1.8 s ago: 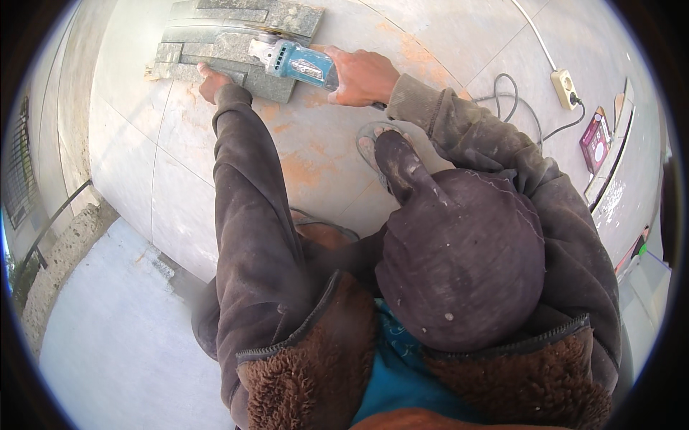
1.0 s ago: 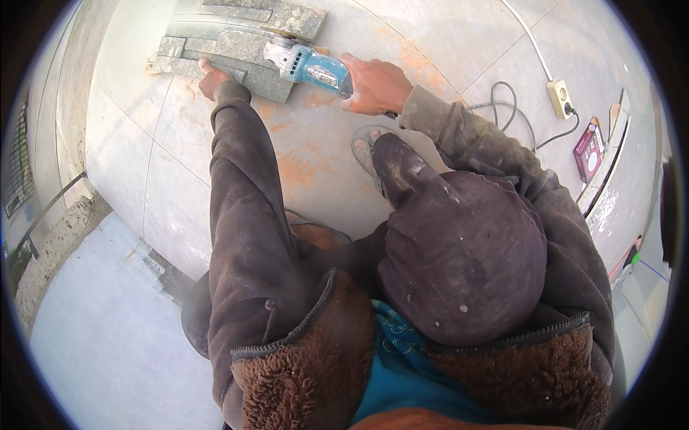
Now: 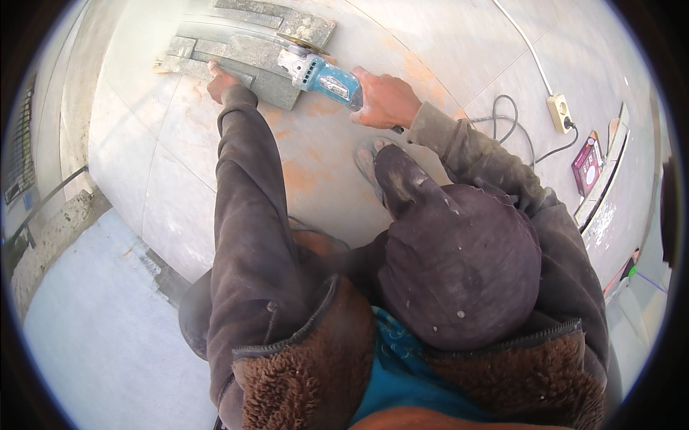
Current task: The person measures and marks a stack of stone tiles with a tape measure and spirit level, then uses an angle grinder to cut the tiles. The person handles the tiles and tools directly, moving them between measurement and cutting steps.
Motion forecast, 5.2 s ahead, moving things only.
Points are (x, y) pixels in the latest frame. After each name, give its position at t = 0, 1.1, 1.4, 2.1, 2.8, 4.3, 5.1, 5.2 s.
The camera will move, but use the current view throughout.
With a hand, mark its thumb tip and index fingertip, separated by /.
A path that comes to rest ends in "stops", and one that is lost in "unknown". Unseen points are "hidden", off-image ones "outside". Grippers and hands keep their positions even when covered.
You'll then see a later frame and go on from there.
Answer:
blue angle grinder: (327, 81) (314, 65) (313, 65) (314, 65) stops
left hand: (209, 62)/(228, 80) (225, 60)/(243, 79) (225, 60)/(243, 79) (227, 62)/(243, 81) (226, 61)/(244, 79) (219, 58)/(238, 79) stops
right hand: (360, 114)/(359, 83) (349, 98)/(349, 64) (347, 97)/(350, 71) (347, 98)/(351, 71) (354, 101)/(355, 75) (360, 104)/(361, 77) (356, 100)/(357, 74) (357, 101)/(356, 74)

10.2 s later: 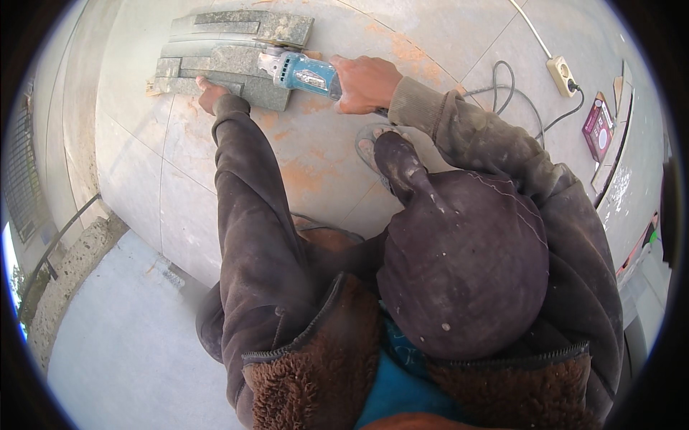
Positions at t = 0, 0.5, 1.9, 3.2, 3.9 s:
blue angle grinder: (308, 75) (310, 76) (308, 71) outside (349, 2)
left hand: (197, 77)/(218, 92) (197, 77)/(217, 93) (201, 74)/(216, 92) (365, 82)/(345, 67) (342, 34)/(331, 24)
right hand: (346, 102)/(344, 74) (348, 102)/(343, 74) (342, 106)/(337, 69) (315, 31)/(324, 16) (346, 44)/(363, 13)

